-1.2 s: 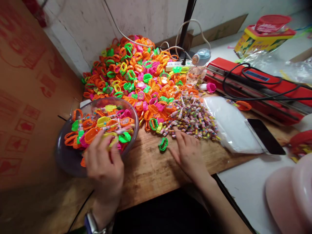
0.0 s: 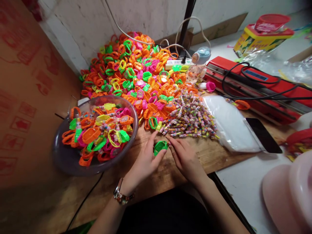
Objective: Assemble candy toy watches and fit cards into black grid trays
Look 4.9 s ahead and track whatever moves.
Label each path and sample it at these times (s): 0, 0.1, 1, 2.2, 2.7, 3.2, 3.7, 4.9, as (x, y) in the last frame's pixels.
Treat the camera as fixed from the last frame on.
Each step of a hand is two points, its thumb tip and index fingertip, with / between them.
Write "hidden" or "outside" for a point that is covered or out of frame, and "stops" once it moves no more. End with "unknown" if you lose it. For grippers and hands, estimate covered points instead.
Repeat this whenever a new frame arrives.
green toy watch: (160, 148) (160, 148) (97, 130) (89, 135) stops
yellow toy watch: (159, 126) (159, 126) (159, 126) (161, 132) (162, 136) (162, 141) (88, 127) hidden
green toy watch: (153, 123) (153, 123) (153, 123) (153, 123) (153, 123) (153, 123) (153, 123) (159, 139)
wrapped candy stick: hidden hidden hidden (172, 135) (175, 141) (172, 144) hidden hidden
wrapped candy stick: hidden hidden hidden (197, 143) (197, 143) (197, 143) (192, 142) (168, 140)
left hand: (165, 150)/(158, 131) (165, 151)/(158, 131) (122, 134)/(105, 119) (158, 133)/(163, 129) (164, 140)/(161, 132) (166, 145)/(158, 142) (118, 133)/(93, 117) (165, 146)/(167, 144)
right hand: (171, 148)/(165, 136) (172, 149)/(166, 136) (174, 140)/(170, 131) (172, 140)/(168, 134) (179, 145)/(173, 138) (170, 147)/(172, 145) (192, 146)/(186, 141) (173, 146)/(165, 135)

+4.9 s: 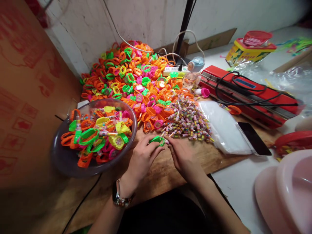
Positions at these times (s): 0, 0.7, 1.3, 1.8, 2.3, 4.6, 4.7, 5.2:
green toy watch: (157, 141) (111, 139) (94, 146) stops
wrapped candy stick: (166, 141) (112, 139) hidden hidden hidden hidden hidden hidden
wrapped candy stick: hidden hidden hidden (168, 149) (159, 140) hidden hidden hidden
left hand: (163, 147)/(165, 145) (107, 142)/(107, 139) (147, 129)/(149, 124) (148, 132)/(151, 128) (148, 138)/(151, 132) (145, 129)/(149, 127) (145, 131)/(147, 129) (151, 131)/(150, 129)
right hand: (170, 148)/(163, 137) (141, 144)/(142, 136) (167, 139)/(160, 137) (172, 143)/(170, 140) (161, 145)/(156, 137) unknown

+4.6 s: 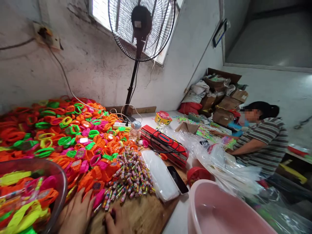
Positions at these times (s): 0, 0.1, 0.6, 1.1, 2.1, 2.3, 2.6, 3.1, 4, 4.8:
orange toy watch: hidden hidden (87, 204) (113, 222) (104, 225) outside outside outside stops
orange toy watch: hidden hidden hidden (71, 216) (71, 216) (71, 216) (71, 216) (80, 222) outside outside
wrapped candy stick: hidden hidden (107, 215) (120, 209) (113, 225) outside outside hidden hidden hidden
wrapped candy stick: hidden hidden hidden hidden hidden hidden hidden (119, 211) (110, 212) (103, 231)
left hand: (84, 205)/(92, 198) (85, 208)/(89, 204) (92, 208)/(92, 203) (109, 225)/(104, 212) (104, 231)/(94, 222) outside outside (92, 213)/(95, 203) (103, 221)/(106, 214) (94, 231)/(97, 228)

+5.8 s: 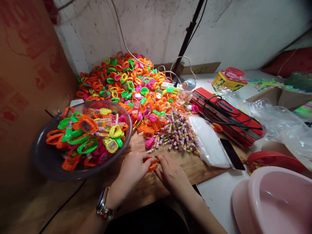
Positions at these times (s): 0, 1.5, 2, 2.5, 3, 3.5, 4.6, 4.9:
pink toy watch: (150, 143) hidden (157, 143) (156, 146) (156, 148) (150, 157) (149, 160) hidden
orange toy watch: hidden hidden hidden hidden hidden (150, 134) (155, 140) (155, 141)
wrapped candy stick: hidden (166, 145) (164, 145) (165, 148) (164, 151) (155, 160) stops
left hand: (150, 159)/(153, 161) (155, 143)/(156, 142) (161, 144)/(157, 137) (161, 146)/(154, 142) (163, 149)/(156, 144) (150, 145)/(149, 141) (160, 143)/(160, 135) (160, 145)/(160, 136)
right hand: (157, 165)/(155, 157) (167, 148)/(163, 144) (166, 150)/(161, 146) (167, 153)/(163, 147) (160, 156)/(163, 153) (154, 163)/(157, 161) (166, 144)/(162, 133) (166, 147)/(160, 135)

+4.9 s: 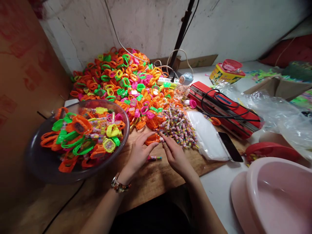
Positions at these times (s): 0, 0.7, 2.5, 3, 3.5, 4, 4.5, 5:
orange toy watch: (153, 138) (149, 149) hidden hidden hidden hidden hidden hidden
wrapped candy stick: (161, 138) (156, 150) hidden hidden hidden hidden hidden hidden
translucent purple bowl: (77, 142) (77, 142) (85, 180) hidden hidden hidden hidden hidden
left hand: (158, 142)/(157, 133) (153, 149)/(154, 143) unknown
right hand: (164, 144)/(158, 132) (156, 151)/(157, 152) (135, 154)/(137, 160) (111, 211)/(117, 215) (163, 148)/(160, 149) (171, 148)/(163, 146) (173, 144)/(166, 140) (165, 151)/(161, 152)

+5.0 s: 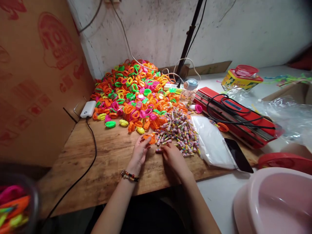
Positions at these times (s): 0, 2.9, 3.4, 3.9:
orange toy watch: (149, 138) (146, 151) hidden hidden
large flattened cardboard box: (39, 78) (139, 91) outside outside
left hand: (152, 138)/(148, 136) (133, 129)/(140, 128) outside outside

